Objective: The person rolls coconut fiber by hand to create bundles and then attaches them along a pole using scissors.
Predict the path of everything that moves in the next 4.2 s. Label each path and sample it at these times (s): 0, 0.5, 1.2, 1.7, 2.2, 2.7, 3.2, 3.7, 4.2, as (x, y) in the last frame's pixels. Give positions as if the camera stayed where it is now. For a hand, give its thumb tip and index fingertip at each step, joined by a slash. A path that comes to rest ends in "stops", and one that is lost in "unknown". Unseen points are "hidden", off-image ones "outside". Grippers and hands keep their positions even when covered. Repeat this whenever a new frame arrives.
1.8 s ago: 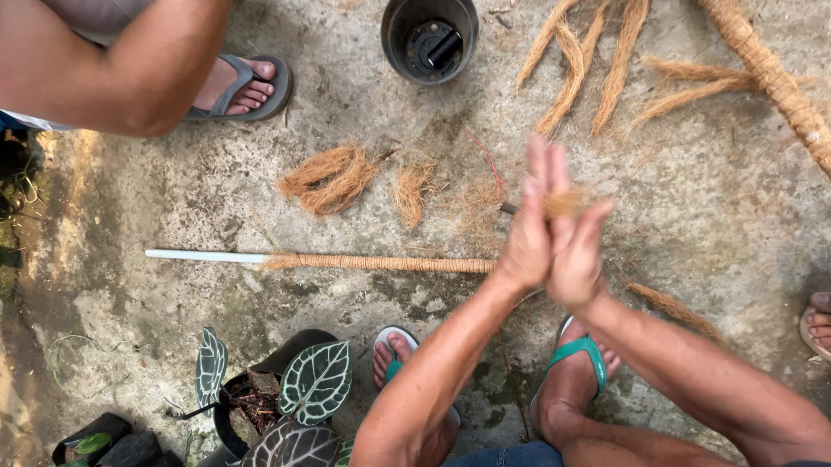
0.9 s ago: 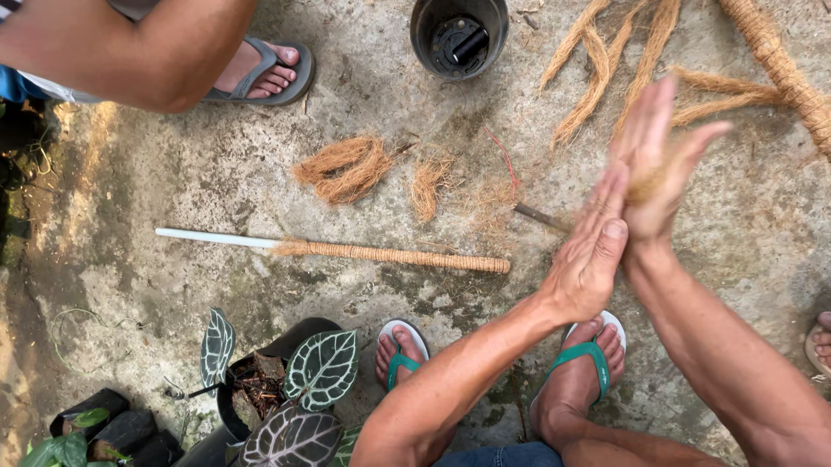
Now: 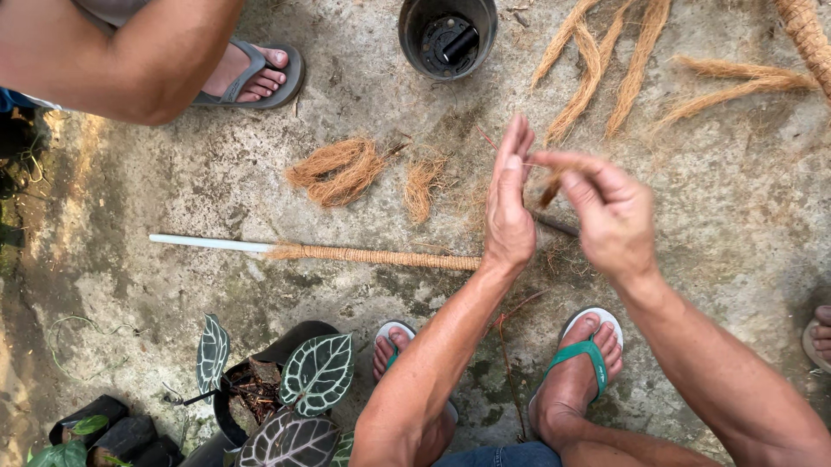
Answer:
rolled coconut fiber strand: (552, 188) (643, 204) (647, 202) (548, 178) (572, 158) (573, 155) (560, 160) stops
left hand: (511, 157)/(511, 115) (735, 159)/(679, 79) (659, 234)/(677, 173) (541, 155)/(533, 127) (542, 173)/(554, 148) (542, 180)/(544, 165) (550, 184)/(552, 178) (552, 187)/(551, 174) (559, 191)/(557, 178)
right hand: (567, 178)/(554, 156) (667, 171)/(635, 113) outside/(803, 48) (553, 201)/(548, 170) (568, 182)/(564, 154) (572, 182)/(585, 146) (577, 184)/(574, 171) (581, 184)/(576, 167) (577, 187)/(582, 160)

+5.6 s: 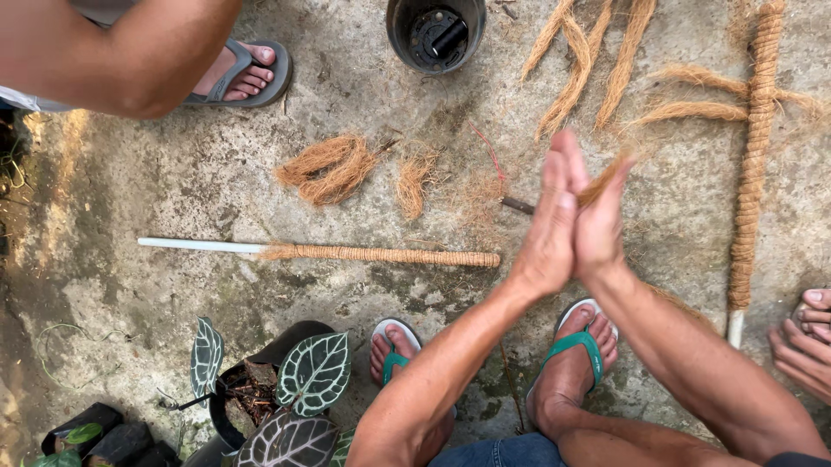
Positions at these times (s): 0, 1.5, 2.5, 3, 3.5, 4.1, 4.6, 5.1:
rolled coconut fiber strand: (597, 185) (627, 182) (624, 177) (567, 140) (523, 166) (511, 174) (607, 155) (562, 166)
left hand: (565, 194)/(553, 146) (591, 210)/(600, 151) (608, 220)/(604, 187) (551, 175)/(542, 156) (519, 173)/(509, 151) (510, 172)/(505, 143) (590, 211)/(587, 158) (527, 173)/(536, 139)
right hand: (637, 162)/(567, 135) (680, 133)/(629, 93) (721, 123)/(674, 80) (561, 179)/(553, 163) (537, 185)/(531, 164) (557, 224)/(531, 179) (666, 149)/(612, 118) (602, 192)/(555, 160)

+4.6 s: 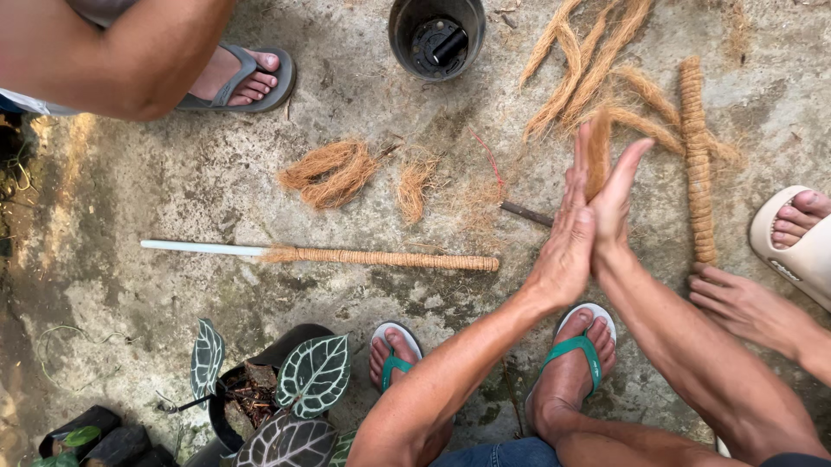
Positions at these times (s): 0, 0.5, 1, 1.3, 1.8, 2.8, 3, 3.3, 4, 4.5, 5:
rolled coconut fiber strand: (599, 156) (555, 167) (615, 143) (571, 125) (538, 163) (622, 174) (633, 158) (583, 151) (611, 197) (617, 185) (624, 174)
left hand: (582, 210)/(579, 159) (521, 174)/(529, 141) (579, 203)/(579, 185) (557, 191)/(556, 180) (495, 148)/(504, 124) (598, 216)/(596, 161) (602, 200)/(605, 176) (568, 182)/(567, 171) (623, 230)/(616, 157) (575, 172)/(565, 103) (606, 198)/(608, 175)
right hand: (656, 149)/(603, 120) (594, 191)/(549, 161) (644, 137)/(598, 111) (619, 134)/(568, 125) (554, 168)/(525, 152) (686, 125)/(628, 94) (690, 129)/(639, 91) (625, 147)/(590, 123) (700, 148)/(622, 103) (661, 201)/(605, 126) (737, 108)/(674, 54)

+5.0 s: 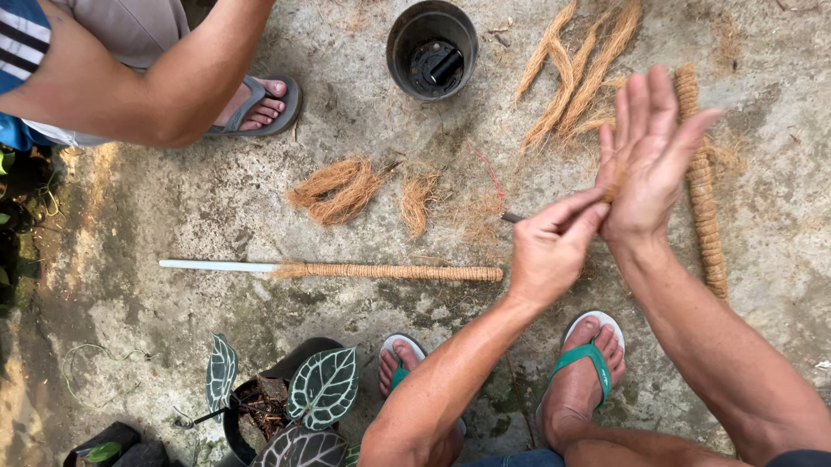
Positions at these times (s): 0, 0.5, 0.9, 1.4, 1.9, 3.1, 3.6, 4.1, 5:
rolled coconut fiber strand: (615, 184) (527, 174) (536, 183) (548, 195) (611, 157) (588, 188) (620, 154) (590, 148) (653, 204)
left hand: (600, 209)/(601, 186) (496, 162)/(485, 135) (575, 216)/(563, 153) (523, 177)/(520, 141) (601, 213)/(592, 183) (537, 162)/(567, 165) (611, 214)/(605, 174) (569, 205)/(564, 189) (640, 230)/(647, 161)
right hand: (715, 119)/(658, 71) (532, 204)/(520, 186) (623, 178)/(572, 149) (607, 226)/(549, 179) (680, 131)/(626, 104) (623, 222)/(563, 187) (689, 141)/(630, 114) (599, 156)/(588, 130) (741, 146)/(668, 92)

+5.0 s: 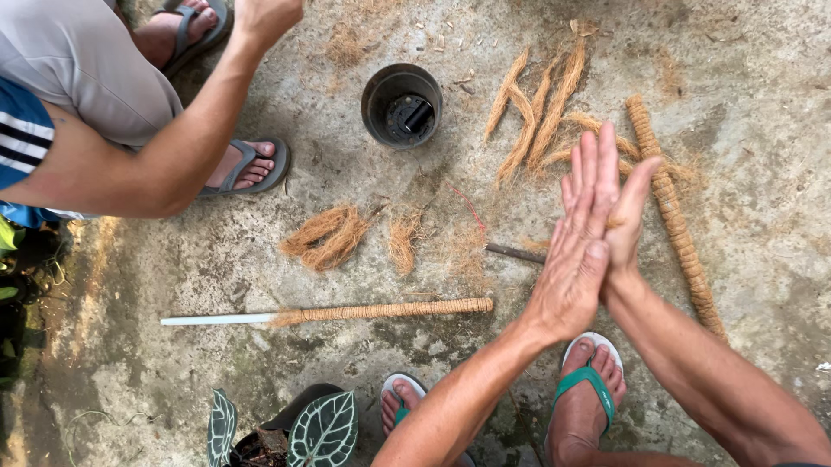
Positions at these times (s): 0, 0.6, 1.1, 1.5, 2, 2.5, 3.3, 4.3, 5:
rolled coconut fiber strand: (610, 223) (620, 222) (562, 236) (592, 181) (569, 193) (648, 203) (537, 167) (545, 107) (545, 107)
small loose coconut fiber tuft: (403, 241) (403, 241) (403, 241) (403, 241) (403, 241) (403, 241) (403, 241) (405, 227) (397, 210)
left hand: (597, 248)/(601, 185) (603, 244)/(608, 191) (511, 197)/(494, 167) (569, 232)/(567, 218) (508, 201)/(506, 178) (627, 261)/(602, 208) (490, 210)/(482, 197) (413, 233)/(404, 224) (398, 193)/(397, 185)
right hand: (672, 165)/(612, 124) (712, 154)/(641, 105) (548, 246)/(528, 215) (642, 162)/(629, 121) (562, 217)/(552, 202) (681, 165)/(620, 140) (534, 201)/(535, 178) (513, 262)/(504, 257) (468, 274)/(441, 250)

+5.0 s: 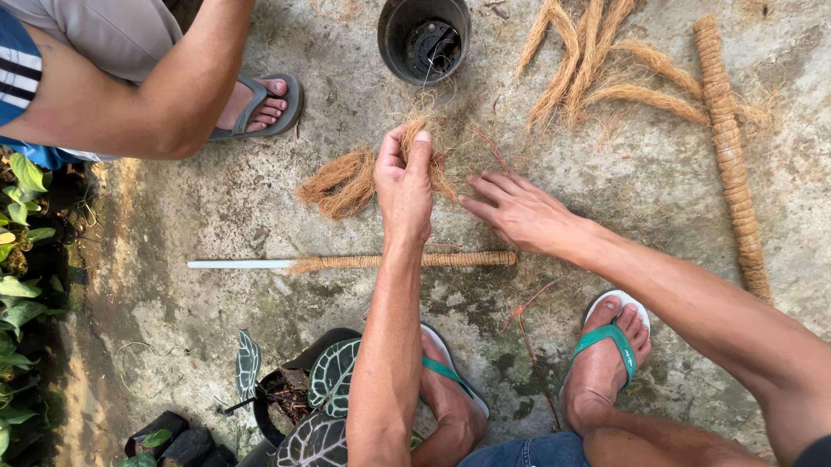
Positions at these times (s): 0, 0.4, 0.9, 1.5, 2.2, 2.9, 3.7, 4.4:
small loose coconut fiber tuft: (423, 149) (441, 162) (512, 177) (645, 142) (768, 117) (640, 109) hidden hidden
left hand: (423, 133)/(422, 124) (448, 151)/(449, 149) (504, 162)/(516, 147) (536, 123)/(531, 104) (683, 105)/(678, 62) (588, 68)/(575, 42) outside (794, 92)/(761, 45)
right hand: (495, 226)/(467, 199) (509, 204)/(499, 196) (557, 178)/(551, 162) (602, 158)/(595, 133) (798, 112)/(693, 80) (655, 152)/(606, 115) outside outside/(793, 71)

